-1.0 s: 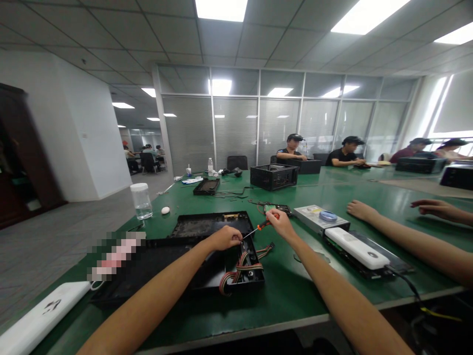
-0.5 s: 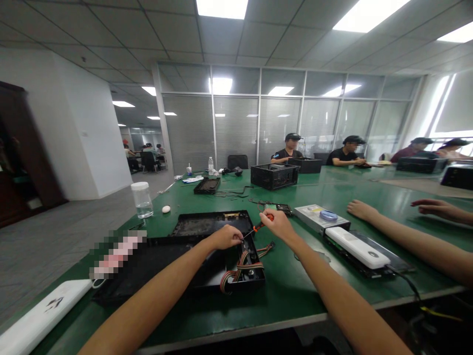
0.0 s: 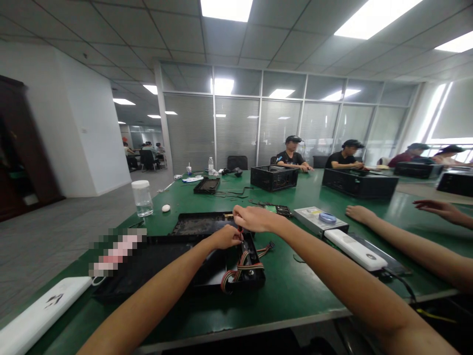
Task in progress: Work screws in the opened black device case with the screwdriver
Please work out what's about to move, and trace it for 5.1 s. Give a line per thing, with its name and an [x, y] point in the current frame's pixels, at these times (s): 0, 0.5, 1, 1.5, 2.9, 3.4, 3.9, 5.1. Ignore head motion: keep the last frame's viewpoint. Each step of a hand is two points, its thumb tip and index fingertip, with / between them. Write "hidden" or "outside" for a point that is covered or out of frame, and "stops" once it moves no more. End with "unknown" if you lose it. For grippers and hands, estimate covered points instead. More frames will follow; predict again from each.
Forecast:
orange and black screwdriver: [240, 228] [246, 226] [264, 224] [275, 217] hidden [274, 227] [268, 232] [273, 226]
black case half with ribbon cables: [185, 265] [185, 265] [185, 265] [185, 265] [206, 216] [201, 224] stops
black case half with small gold board: [209, 224] [209, 224] [209, 224] [209, 224] [200, 246] [202, 267] stops
left hand: [241, 244]/[242, 244] [240, 243]/[242, 244] [240, 243]/[243, 243] [220, 244]/[219, 245] [204, 267]/[206, 268] [213, 269]/[211, 261] [212, 237]/[211, 237] [251, 249]/[252, 252]
right hand: [236, 219]/[239, 218] [241, 212]/[251, 214] [273, 212]/[273, 220] [269, 224]/[271, 223] [254, 238]/[249, 236] [275, 230]/[270, 229] [271, 235]/[266, 235] [268, 227]/[270, 236]

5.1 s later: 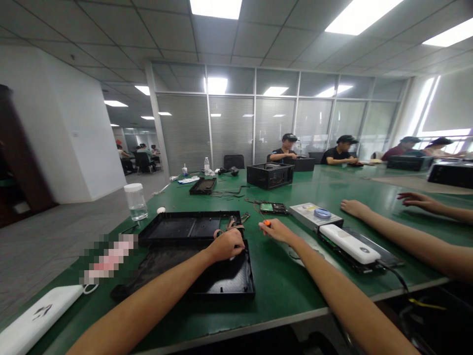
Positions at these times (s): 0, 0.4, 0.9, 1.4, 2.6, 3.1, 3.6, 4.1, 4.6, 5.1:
orange and black screwdriver: [266, 224] [268, 206] [260, 227] [258, 229] [252, 227] [269, 214] [269, 213] [259, 325] [233, 245] [268, 228]
black case half with ribbon cables: [192, 228] [192, 228] [192, 228] [192, 228] [192, 228] [192, 228] [192, 228] [191, 229] [197, 219] [180, 265]
black case half with small gold board: [192, 270] [192, 270] [192, 270] [192, 270] [192, 270] [192, 270] [192, 270] [196, 280] [196, 245] [203, 223]
left hand: [244, 249]/[246, 251] [243, 250]/[246, 253] [242, 250]/[247, 244] [243, 250]/[247, 244] [240, 251]/[245, 244] [241, 253]/[245, 252] [243, 253]/[243, 251] [202, 244]/[206, 238] [210, 236]/[216, 231] [199, 301]/[207, 293]
right hand: [261, 225]/[264, 234] [270, 215]/[270, 210] [269, 211]/[269, 216] [265, 215]/[266, 217] [252, 215]/[262, 221] [279, 212]/[277, 217] [261, 221]/[263, 225] [271, 323]/[263, 316] [237, 250]/[236, 243] [270, 228]/[268, 227]

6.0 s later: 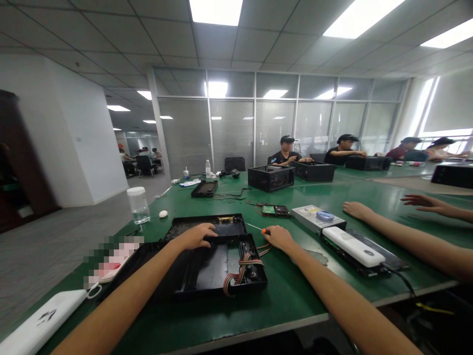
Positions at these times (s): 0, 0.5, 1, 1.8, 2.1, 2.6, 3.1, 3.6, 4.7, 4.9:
orange and black screwdriver: [263, 231] [266, 224] [274, 216] [270, 214] [272, 227] [261, 226] [256, 227] [241, 229] [260, 233] [260, 227]
left hand: [209, 245]/[216, 236] [218, 241]/[217, 242] [242, 241]/[244, 237] [242, 243]/[244, 244] stops
right hand: [264, 233]/[266, 235] [264, 226]/[265, 231] [269, 217]/[267, 215] [273, 217]/[274, 214] [281, 207]/[278, 212] [273, 213]/[269, 215] [263, 219]/[262, 218] [234, 220]/[240, 215] [266, 217]/[267, 225] [270, 217]/[269, 223]

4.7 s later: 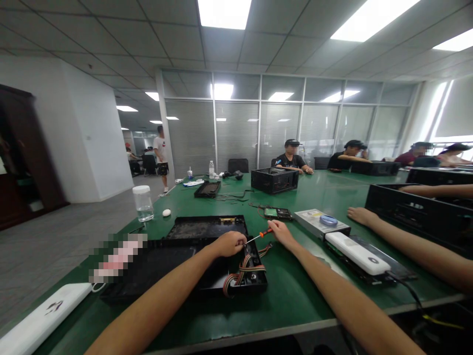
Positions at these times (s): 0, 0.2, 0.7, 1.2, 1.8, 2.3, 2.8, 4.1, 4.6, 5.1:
orange and black screwdriver: [262, 235] [261, 229] [273, 216] [272, 239] [270, 314] [270, 260] [271, 231] [269, 226] stops
black case half with ribbon cables: [188, 268] [188, 268] [188, 268] [188, 268] [199, 277] [198, 212] [200, 230] stops
black case half with small gold board: [208, 228] [208, 228] [208, 228] [208, 228] [206, 228] [200, 227] [197, 264] [197, 270] stops
left hand: [240, 246]/[245, 245] [242, 245]/[245, 245] [230, 241]/[231, 243] [219, 235]/[209, 241] [212, 242]/[213, 241] [211, 246]/[211, 242] [205, 294]/[204, 288] [235, 250]/[236, 254] [234, 256]/[235, 261] [249, 246]/[247, 248]
right hand: [268, 219]/[269, 227] [272, 218]/[271, 225] [285, 212]/[283, 218] [265, 235]/[269, 238] [284, 316]/[276, 314] [253, 242]/[248, 240] [277, 232]/[269, 229] [268, 229]/[268, 231] stops

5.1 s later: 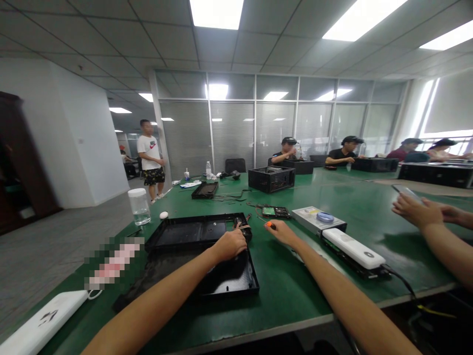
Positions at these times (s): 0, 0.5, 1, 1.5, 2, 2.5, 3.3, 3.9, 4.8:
orange and black screwdriver: [269, 225] [265, 220] [266, 226] [260, 233] [243, 230] [244, 230] [274, 205] [264, 311] [258, 225]
black case half with ribbon cables: [199, 233] [199, 233] [199, 233] [199, 233] [199, 233] [199, 233] [199, 233] [197, 231] [190, 251]
black case half with small gold board: [196, 273] [196, 273] [196, 273] [196, 273] [196, 273] [196, 273] [196, 273] [197, 280] [212, 227]
left hand: [247, 246]/[245, 248] [243, 251]/[244, 253] [242, 251]/[244, 245] [242, 251]/[245, 245] [241, 252]/[243, 246] [241, 252]/[244, 245] [244, 258]/[245, 255] [209, 243]/[208, 237] [198, 283]/[197, 279]
right hand: [266, 227]/[268, 231] [266, 227]/[267, 221] [272, 215]/[273, 220] [265, 221]/[267, 226] [238, 220]/[244, 219] [239, 219]/[248, 218] [276, 212]/[276, 214] [272, 317]/[260, 310] [259, 237]/[250, 229]

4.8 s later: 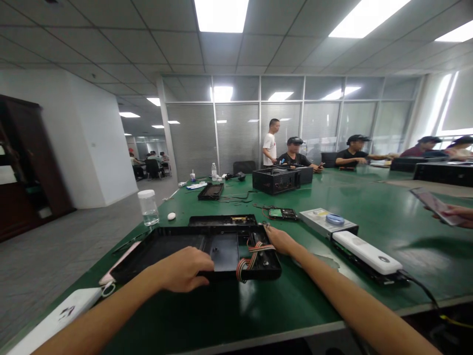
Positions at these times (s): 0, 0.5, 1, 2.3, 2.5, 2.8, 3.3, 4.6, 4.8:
orange and black screwdriver: [266, 228] [277, 229] [277, 236] [272, 232] [270, 230] [274, 216] [267, 234] [256, 229] [256, 230]
black case half with ribbon cables: [201, 253] [198, 268] [199, 270] [197, 274] stops
left hand: [209, 286]/[207, 281] [220, 266]/[211, 273] [218, 246]/[226, 237] [251, 247]/[254, 249] stops
right hand: [267, 240]/[258, 232] [276, 232]/[271, 231] [278, 242]/[279, 243] [266, 234]/[274, 244] [268, 235]/[273, 237] [283, 222]/[282, 219] [275, 224]/[275, 228] [248, 221]/[258, 218] [250, 217]/[259, 218]

